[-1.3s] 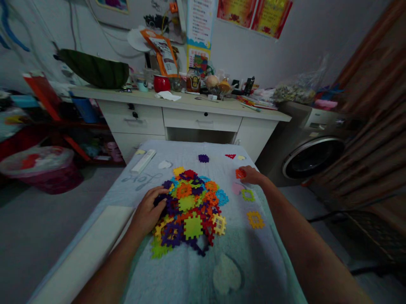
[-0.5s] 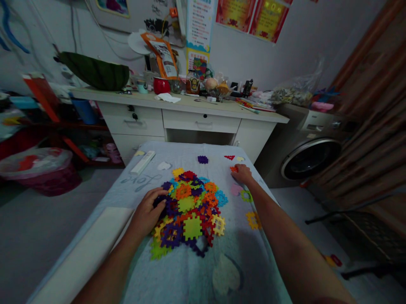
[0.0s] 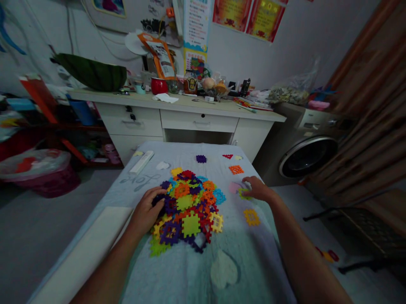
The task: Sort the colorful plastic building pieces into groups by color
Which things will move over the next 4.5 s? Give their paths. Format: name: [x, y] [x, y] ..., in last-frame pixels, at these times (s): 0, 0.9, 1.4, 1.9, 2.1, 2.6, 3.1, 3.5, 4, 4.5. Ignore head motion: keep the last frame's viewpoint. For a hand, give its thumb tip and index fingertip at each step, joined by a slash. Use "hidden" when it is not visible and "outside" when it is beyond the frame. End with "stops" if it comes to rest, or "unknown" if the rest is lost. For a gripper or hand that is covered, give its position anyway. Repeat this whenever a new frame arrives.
green square frame piece: [244, 194] [244, 188] stops
yellow square piece: [251, 217] [251, 217] [253, 205] [251, 207] [252, 208] [252, 208] [252, 208] [252, 208] [252, 201] [253, 202]
right hand: [243, 193]/[241, 181] [253, 230]/[247, 210] [257, 211]/[252, 199] [255, 212]/[248, 198] [247, 194]/[245, 184] [233, 174]/[239, 168] [241, 186]/[242, 176] [245, 190]/[245, 179] [251, 209]/[249, 197] [221, 206]/[215, 197]

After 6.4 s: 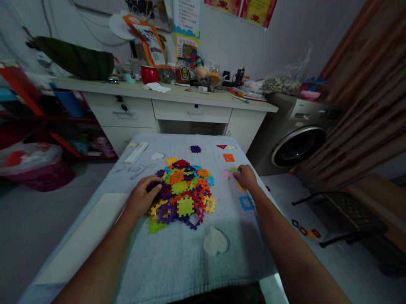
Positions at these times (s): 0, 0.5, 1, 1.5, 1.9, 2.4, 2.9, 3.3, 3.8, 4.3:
blue patterned piece: [210, 181] [210, 181] [210, 181] [210, 181] [210, 181] [210, 181] [211, 182] [215, 182] [246, 188] [251, 203]
right hand: [235, 173]/[238, 170] [236, 178]/[242, 174] [239, 190]/[245, 184] [240, 193]/[244, 188] [236, 187]/[240, 182] [233, 172]/[239, 169] [213, 188]/[209, 181] [216, 188]/[216, 179] [243, 191]/[246, 180] [249, 207]/[254, 192]

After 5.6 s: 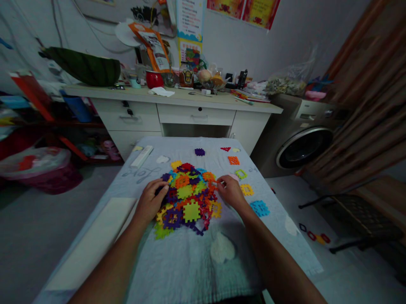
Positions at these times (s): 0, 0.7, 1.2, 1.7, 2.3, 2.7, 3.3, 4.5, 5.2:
orange triangle piece: [214, 184] [241, 156] [238, 160] [235, 160] hidden hidden hidden hidden hidden
orange pentagon piece: [209, 177] [209, 177] [209, 177] [209, 177] [222, 168] [235, 159] stops
blue open frame piece: hidden [201, 172] [201, 172] [201, 172] [201, 172] [201, 172] [201, 172] [262, 204] [258, 207]
left hand: [167, 186]/[168, 185] [167, 187]/[168, 185] [167, 188]/[168, 185] [167, 188]/[168, 185] [167, 188]/[168, 185] [167, 188]/[168, 185] [167, 186]/[166, 180] [167, 186]/[161, 176] [167, 186]/[161, 176]
right hand: [219, 184]/[217, 183] [244, 158]/[243, 157] [239, 163]/[237, 161] [219, 171]/[217, 166] [220, 173]/[222, 164] [234, 160]/[239, 155] [206, 178]/[201, 172] [259, 207]/[258, 193] [251, 206]/[253, 192]

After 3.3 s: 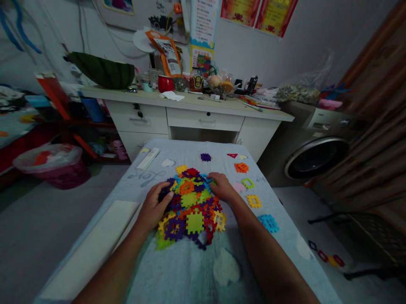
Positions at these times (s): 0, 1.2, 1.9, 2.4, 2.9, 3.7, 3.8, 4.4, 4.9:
blue open frame piece: [207, 179] [273, 222] [271, 227] [267, 227] stops
green solid pentagon piece: [218, 186] [218, 186] [218, 186] [218, 186] [242, 180] [247, 181] stops
orange triangle piece: hidden hidden hidden hidden hidden hidden hidden [218, 199] [226, 188]
right hand: [211, 185]/[206, 178] [268, 222]/[266, 206] [258, 220]/[261, 204] [225, 194]/[218, 187] [247, 176]/[244, 176] [247, 185]/[249, 177] [247, 185]/[248, 177] [224, 198]/[219, 190] [233, 188]/[232, 184]

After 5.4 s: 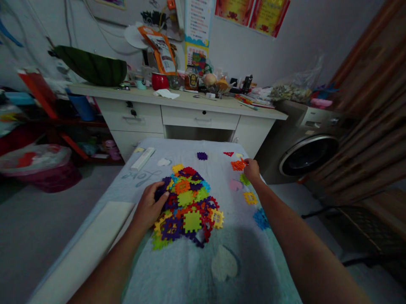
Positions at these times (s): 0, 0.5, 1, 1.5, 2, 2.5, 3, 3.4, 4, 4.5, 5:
green solid piece: hidden hidden [202, 194] [210, 188] [218, 185] [218, 186] [248, 175] [243, 177] [247, 179] stops
purple triangle piece: hidden hidden hidden hidden hidden hidden [197, 177] [197, 177] [197, 177] [199, 175] [211, 155]
right hand: [248, 168]/[243, 162] [232, 171]/[229, 166] [208, 197]/[203, 187] [218, 189]/[213, 182] [220, 190]/[218, 183] [218, 192]/[219, 184] [248, 177]/[251, 174] [241, 182]/[246, 171] [219, 183]/[218, 173] [208, 176]/[202, 174] [217, 158]/[214, 156]

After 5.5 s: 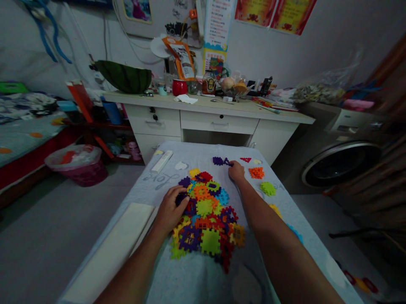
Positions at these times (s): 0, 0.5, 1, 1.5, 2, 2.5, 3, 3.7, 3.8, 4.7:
red plastic piece: [204, 177] [204, 177] [204, 177] [204, 177] [204, 177] [206, 175] [242, 162] [247, 161] stops
purple open frame piece: hidden hidden hidden hidden hidden hidden [204, 177] [204, 177] [204, 177] [220, 159]
right hand: [232, 169]/[230, 163] [230, 171]/[229, 164] [233, 167]/[233, 163] [230, 164]/[227, 162] [226, 168]/[223, 160] [206, 180]/[207, 172] [240, 166]/[243, 162] unknown

